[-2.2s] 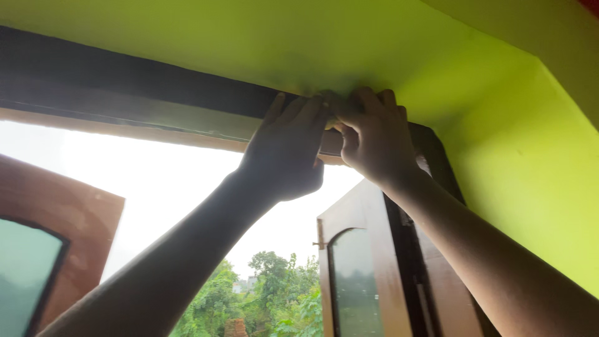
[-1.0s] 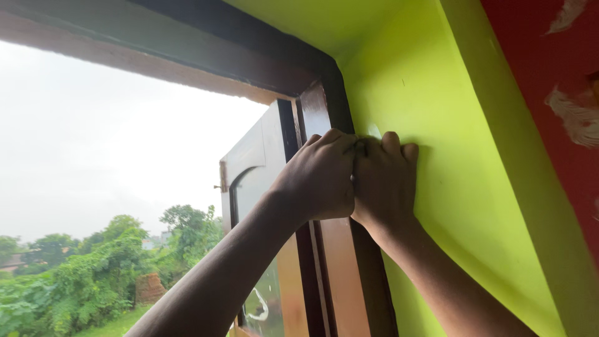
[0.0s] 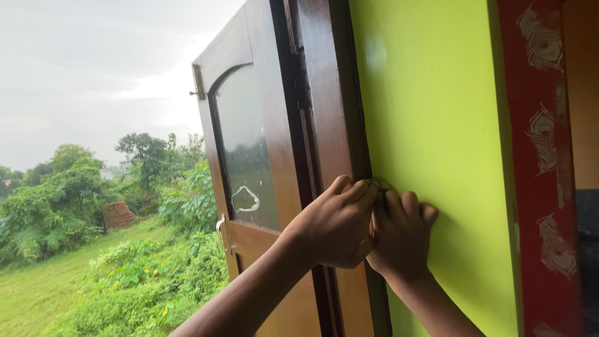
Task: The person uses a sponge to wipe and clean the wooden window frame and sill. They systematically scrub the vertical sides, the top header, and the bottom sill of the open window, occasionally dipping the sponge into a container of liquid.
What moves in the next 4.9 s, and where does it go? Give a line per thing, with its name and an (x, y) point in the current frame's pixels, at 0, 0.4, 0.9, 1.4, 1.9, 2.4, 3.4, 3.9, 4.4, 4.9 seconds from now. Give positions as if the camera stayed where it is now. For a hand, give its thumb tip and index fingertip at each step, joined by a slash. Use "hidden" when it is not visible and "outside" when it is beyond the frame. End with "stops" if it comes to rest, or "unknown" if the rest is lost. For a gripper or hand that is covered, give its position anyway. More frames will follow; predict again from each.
yellow sponge: (377, 190) (379, 242) (379, 322) outside outside outside outside outside outside outside
left hand: (365, 240)/(353, 226) (361, 287)/(366, 257) outside/(369, 331) outside outside outside outside outside outside outside
right hand: (364, 213)/(372, 198) (369, 269)/(376, 252) outside/(379, 331) outside outside outside outside outside outside outside

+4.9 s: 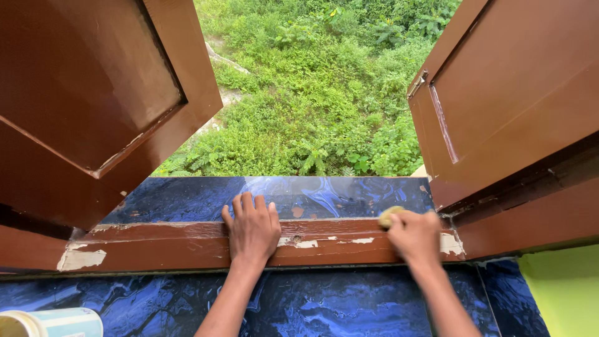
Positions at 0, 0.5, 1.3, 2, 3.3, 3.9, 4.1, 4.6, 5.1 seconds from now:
yellow sponge: (391, 218) (336, 217) (306, 230) (343, 225) (256, 248) (219, 235) (166, 231) (156, 234) (182, 239)
left hand: (274, 206)/(261, 203) (273, 206)/(261, 205) (269, 205)/(260, 205) (266, 205)/(258, 208) (254, 210)/(253, 214) (233, 219)/(238, 217) (182, 214)/(188, 214) (168, 225)/(175, 224) (193, 221)/(198, 223)
right hand: (389, 217)/(387, 214) (339, 224)/(338, 221) (300, 245)/(306, 229) (329, 231)/(336, 223) (258, 237)/(255, 218) (312, 214)/(307, 211) stops

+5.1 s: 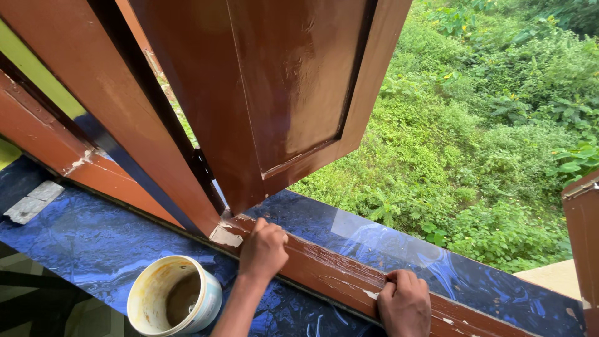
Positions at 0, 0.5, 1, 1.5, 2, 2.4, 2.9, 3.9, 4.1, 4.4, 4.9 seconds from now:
yellow sponge: (262, 247) (319, 275) (311, 257) (368, 272) (446, 303) (376, 277) (413, 291) (474, 308) (390, 275) (426, 291) (543, 336)
left hand: (277, 235)/(280, 238) (345, 267)/(344, 265) (327, 250)/(325, 249) (366, 248)/(355, 239) (350, 244)/(344, 238) (347, 239)/(344, 241) (344, 239)/(343, 242) (351, 249)/(341, 245) (351, 248)/(343, 246) (351, 247)/(343, 248) (356, 250)/(346, 244)
right hand: (393, 281)/(390, 277) (392, 280)/(390, 277) (394, 280)/(395, 270) (361, 280)/(374, 260) (449, 313)/(450, 301) (368, 277)/(365, 274) (408, 287)/(410, 285) (472, 304)/(480, 301) (388, 287)/(398, 275) (425, 308)/(426, 282) outside/(546, 329)

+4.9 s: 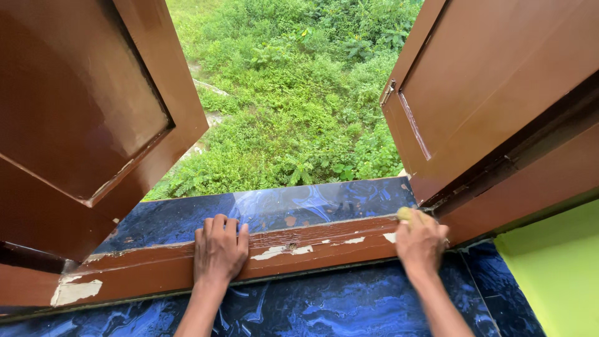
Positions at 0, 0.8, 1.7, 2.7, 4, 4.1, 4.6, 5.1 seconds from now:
yellow sponge: (405, 216) (422, 214) (267, 242) (326, 235) (248, 253) (249, 254) (339, 231) (249, 247)
left hand: (245, 227)/(236, 227) (240, 218)/(234, 231) (238, 224)/(236, 236) (237, 224)/(235, 237) (235, 226)/(233, 238) (235, 227)/(233, 239) (238, 228)/(234, 241) (219, 229)/(220, 234)
right hand: (401, 221)/(406, 210) (418, 222)/(418, 219) (273, 254)/(273, 241) (336, 243)/(327, 233) (251, 265)/(257, 246) (254, 270)/(255, 247) (334, 236)/(338, 233) (258, 253)/(252, 242)

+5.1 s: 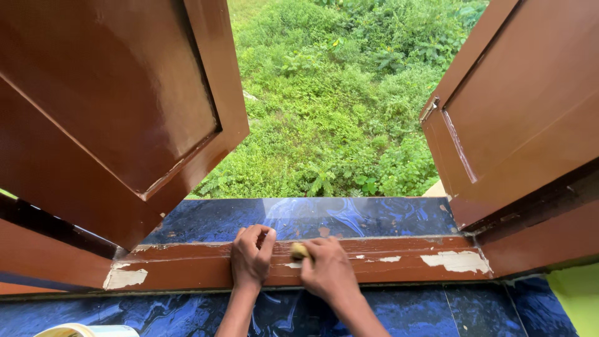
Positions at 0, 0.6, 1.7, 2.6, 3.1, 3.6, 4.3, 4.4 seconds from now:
yellow sponge: (299, 251) (224, 145) outside outside hidden hidden hidden hidden
left hand: (273, 230)/(271, 234) (136, 46)/(117, 25) outside unknown
right hand: (308, 257)/(301, 246) (221, 131)/(238, 120) outside outside unknown

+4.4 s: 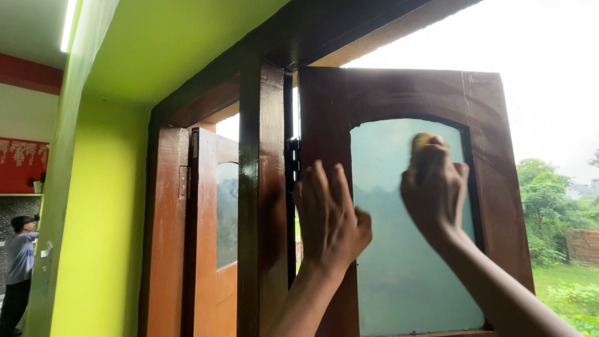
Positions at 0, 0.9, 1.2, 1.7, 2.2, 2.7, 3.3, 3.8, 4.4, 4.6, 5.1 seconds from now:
yellow sponge: (427, 150) (403, 150) (374, 148) (406, 166) (432, 173) (376, 189) (443, 214) (368, 215) (443, 228) (403, 235) (432, 248)
left hand: (356, 203)/(331, 160) (356, 175)/(315, 128) (357, 176)/(317, 132) (351, 179)/(316, 137) (345, 192)/(309, 150) (346, 199)/(313, 158) (352, 211)/(318, 164) (360, 213)/(324, 179) (344, 218)/(322, 189) (346, 226)/(320, 188) (355, 261)/(355, 224)
right hand: (415, 167)/(428, 143) (390, 167)/(409, 144) (374, 171)/(375, 147) (392, 183)/(411, 160) (420, 194)/(430, 182) (366, 213)/(380, 190) (427, 234)/(452, 217) (356, 247)/(365, 221) (427, 249)/(448, 231) (388, 258)/(403, 242) (421, 277)/(435, 249)

